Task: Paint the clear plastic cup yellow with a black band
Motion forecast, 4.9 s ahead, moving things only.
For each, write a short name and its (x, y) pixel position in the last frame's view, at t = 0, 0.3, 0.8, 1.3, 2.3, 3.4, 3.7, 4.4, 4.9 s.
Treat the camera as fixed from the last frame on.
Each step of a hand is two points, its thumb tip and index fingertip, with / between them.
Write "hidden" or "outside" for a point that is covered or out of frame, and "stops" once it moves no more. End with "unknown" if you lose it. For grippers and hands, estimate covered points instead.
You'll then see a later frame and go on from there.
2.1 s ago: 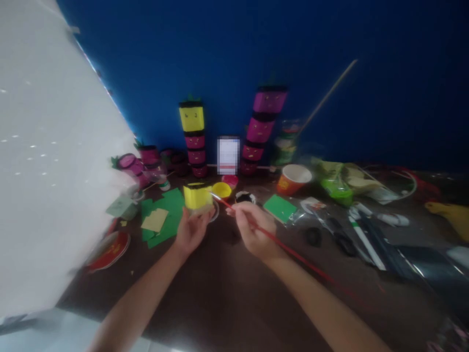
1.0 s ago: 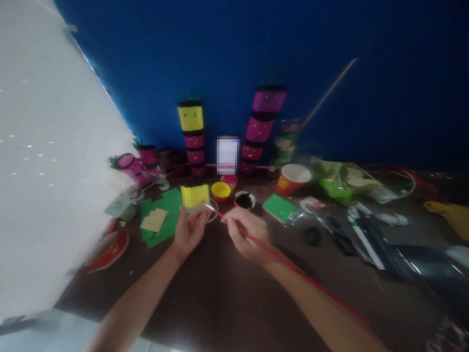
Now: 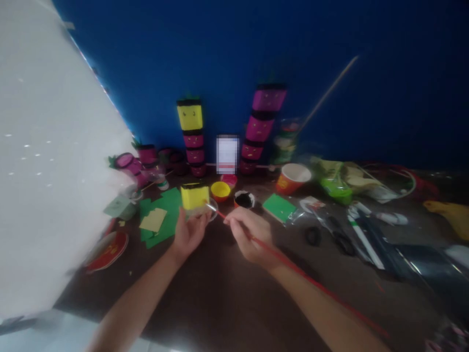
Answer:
long red paintbrush: (264, 245) (266, 247) (264, 244) (263, 246) (262, 250) (259, 256) (258, 257) stops
right hand: (234, 220)/(227, 225) (238, 217)/(229, 217) (233, 220)/(226, 226) (228, 218)/(224, 214) (229, 219)/(223, 216) (226, 228)/(218, 227) (225, 230)/(217, 231) stops

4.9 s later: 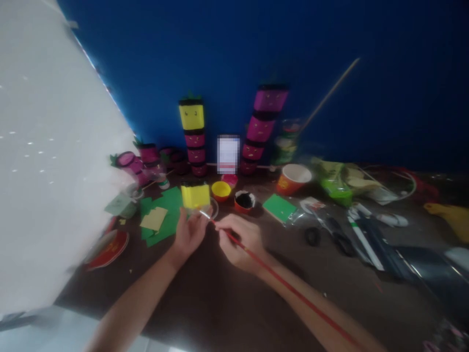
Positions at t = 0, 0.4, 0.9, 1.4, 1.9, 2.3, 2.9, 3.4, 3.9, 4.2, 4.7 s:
long red paintbrush: (256, 258) (257, 255) (259, 256) (282, 235) (286, 230) (280, 224) (261, 192) (272, 188) (264, 225) (262, 230) (261, 232)
right hand: (224, 230)/(215, 230) (228, 227)/(221, 226) (228, 228)/(222, 228) (258, 209)/(251, 205) (262, 202)/(256, 200) (244, 197)/(241, 195) (233, 190)/(229, 191) (238, 187)/(235, 190) (233, 206)/(226, 206) (231, 209)/(223, 207) (230, 212)/(223, 215)

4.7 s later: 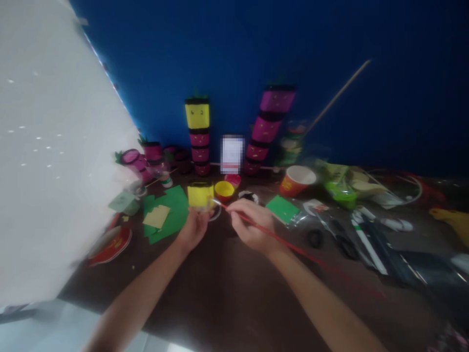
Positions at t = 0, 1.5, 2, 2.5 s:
long red paintbrush: (267, 232) (267, 243) (265, 244) (263, 241)

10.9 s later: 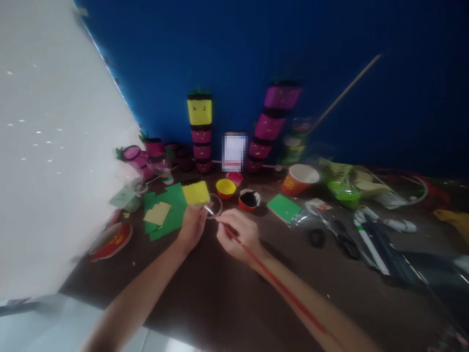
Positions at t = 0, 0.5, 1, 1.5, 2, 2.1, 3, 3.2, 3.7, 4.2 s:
yellow-painted plastic cup with black rim: hidden (197, 195) (199, 200) (203, 203) (207, 202) (207, 201) (206, 203) (199, 200) (197, 194) (198, 195)
long red paintbrush: (249, 252) (257, 247) (240, 248) (241, 252) (250, 252) (255, 251) (250, 253) (259, 247) (263, 255) (262, 256)
right hand: (223, 224)/(215, 222) (236, 216)/(230, 204) (211, 224)/(227, 208) (210, 226)/(229, 209) (216, 223)/(235, 209) (217, 221)/(236, 210) (213, 226)/(230, 211) (243, 211)/(242, 205) (232, 227)/(225, 221) (229, 228)/(221, 227)

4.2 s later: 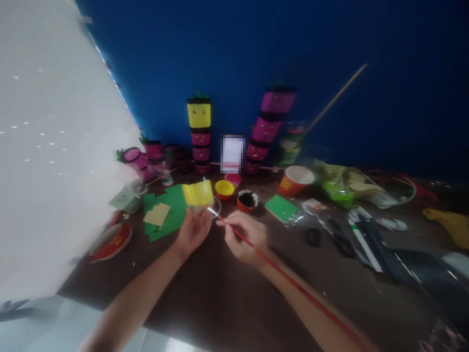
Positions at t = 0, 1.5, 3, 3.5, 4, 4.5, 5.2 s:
long red paintbrush: (259, 252) (277, 186) (263, 235) (263, 239) (260, 250) (263, 238) (263, 233)
left hand: (189, 205)/(203, 201) (193, 201)/(194, 195) (196, 201)/(199, 200) (198, 203)/(198, 203) (201, 203)/(198, 206) unknown
right hand: (228, 227)/(221, 225) (238, 183)/(236, 186) (231, 214)/(226, 217) (231, 217)/(225, 217) (227, 222)/(220, 221) (231, 215)/(226, 212) (231, 211)/(231, 213)

